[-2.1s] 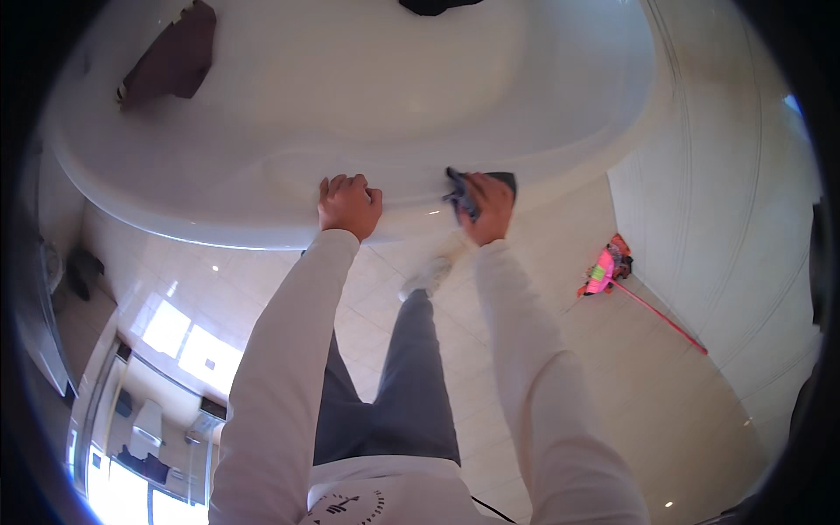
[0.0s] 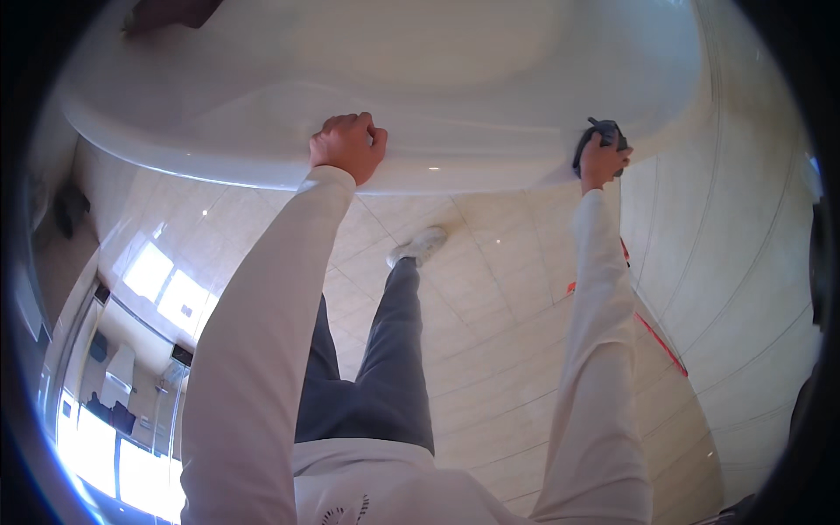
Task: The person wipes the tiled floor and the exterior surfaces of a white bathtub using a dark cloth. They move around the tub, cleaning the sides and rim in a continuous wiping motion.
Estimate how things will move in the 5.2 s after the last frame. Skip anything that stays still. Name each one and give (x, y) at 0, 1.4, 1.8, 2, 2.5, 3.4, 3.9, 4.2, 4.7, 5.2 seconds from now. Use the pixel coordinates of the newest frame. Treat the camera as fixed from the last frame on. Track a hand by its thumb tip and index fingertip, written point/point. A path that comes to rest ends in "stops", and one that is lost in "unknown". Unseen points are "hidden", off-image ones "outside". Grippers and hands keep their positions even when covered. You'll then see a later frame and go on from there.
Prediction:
dark gray cleaning cloth: (600, 146) (414, 168) (430, 157) (440, 151) (317, 159) (440, 130) (224, 117) (243, 116) (445, 128) (604, 111)
left hand: (371, 130)/(365, 135) (327, 130)/(330, 113) (459, 181)/(451, 131) (498, 176)/(487, 126) (364, 214)/(363, 141) (483, 150)/(478, 119) (251, 110)/(250, 99) (277, 96)/(276, 89) (504, 130)/(496, 117) (632, 109)/(617, 89)
right hand: (592, 133)/(615, 130) (571, 133)/(605, 162) (568, 136)/(600, 162) (567, 134)/(601, 160) (563, 135)/(597, 161) (564, 133)/(598, 160) (573, 138)/(605, 168) (576, 135)/(606, 164) (576, 132)/(605, 164) (557, 131)/(587, 151)

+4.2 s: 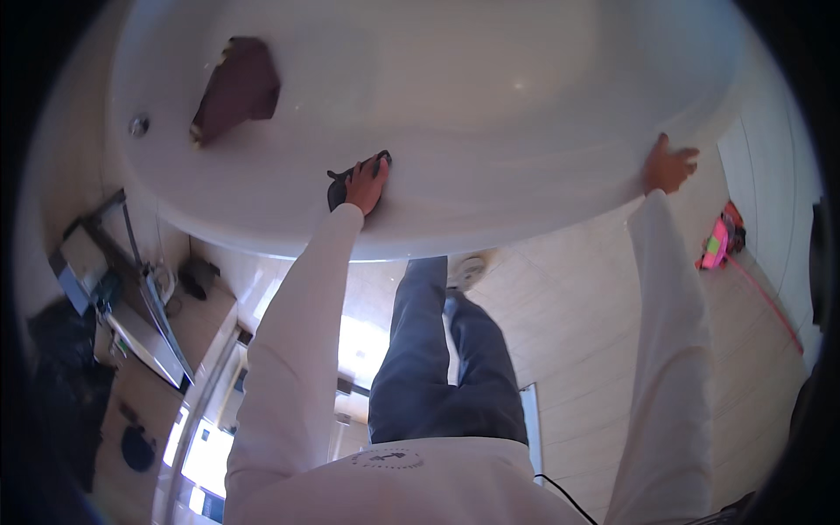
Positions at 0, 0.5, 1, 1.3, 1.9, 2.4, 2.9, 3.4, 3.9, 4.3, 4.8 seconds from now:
dark gray cleaning cloth: (358, 182) (542, 159) (679, 94) (668, 98) (514, 140) (372, 146) (391, 147) (570, 152) (469, 222) (354, 237) (316, 227)
left hand: (383, 163)/(379, 153) (592, 151)/(584, 134) (703, 87)/(683, 65) (692, 139)/(671, 81) (542, 141)/(515, 134) (386, 147)/(363, 154) (416, 145)/(392, 142) (613, 180)/(596, 134) (487, 249)/(515, 229) (381, 267)/(385, 238) (341, 233)/(325, 213)
right hand: (662, 131)/(698, 153) (660, 131)/(695, 155) (642, 136)/(675, 147) (643, 141)/(674, 151) (674, 141)/(690, 148) (680, 134)/(690, 144) (680, 132)/(700, 148) (663, 129)/(691, 145) (661, 125)/(689, 146) (676, 119)/(696, 141) (694, 126)/(719, 142)

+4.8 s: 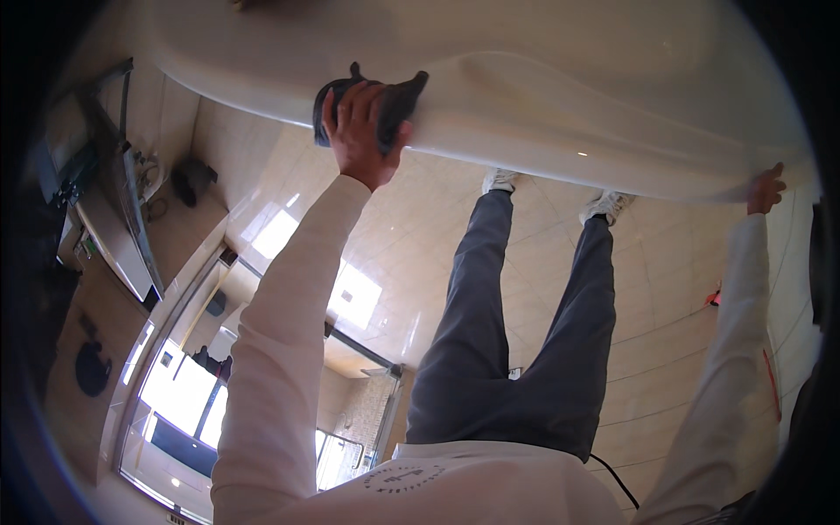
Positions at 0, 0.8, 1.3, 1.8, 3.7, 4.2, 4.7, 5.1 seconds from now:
dark gray cleaning cloth: (367, 110) (700, 166) (747, 136) (507, 78) (585, 112) (522, 74) (454, 65) (481, 82)
left hand: (406, 120)/(390, 90) (728, 190)/(725, 149) (769, 159)/(755, 130) (563, 81)/(528, 64) (612, 135)/(604, 114) (555, 87)/(518, 66) (479, 54)/(465, 53) (526, 109)/(499, 70)

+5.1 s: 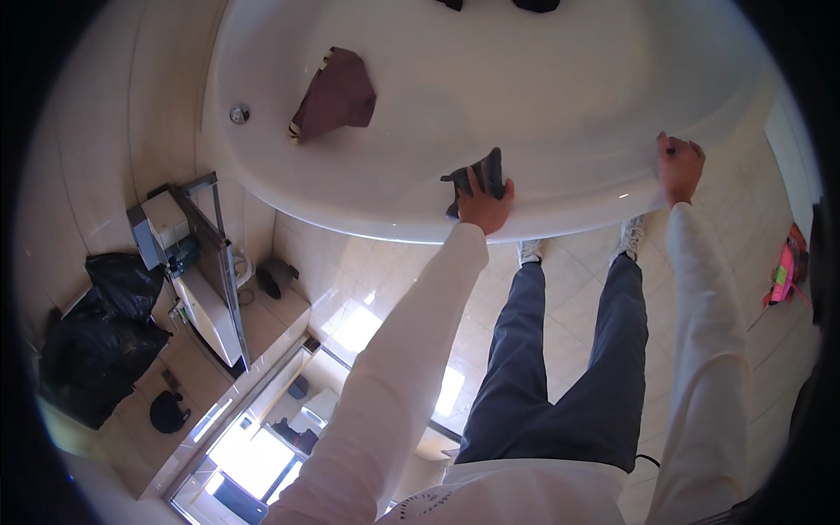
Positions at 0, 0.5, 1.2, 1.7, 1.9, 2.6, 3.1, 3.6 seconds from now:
dark gray cleaning cloth: (478, 181) (571, 184) (708, 117) (639, 184) (597, 206) (393, 215) (459, 204) (584, 199)
left hand: (514, 193)/(490, 167) (603, 197)/(583, 169) (726, 143)/(715, 99) (645, 219)/(668, 196) (597, 241)/(628, 222) (421, 223)/(388, 203) (498, 189)/(459, 194) (617, 203)/(594, 172)
right hand: (662, 133)/(667, 149) (651, 131)/(649, 142) (759, 178)/(756, 174) (709, 164)/(711, 150) (674, 152)/(675, 139) (687, 143)/(693, 140) (682, 143)/(685, 141) (666, 141)/(667, 141)

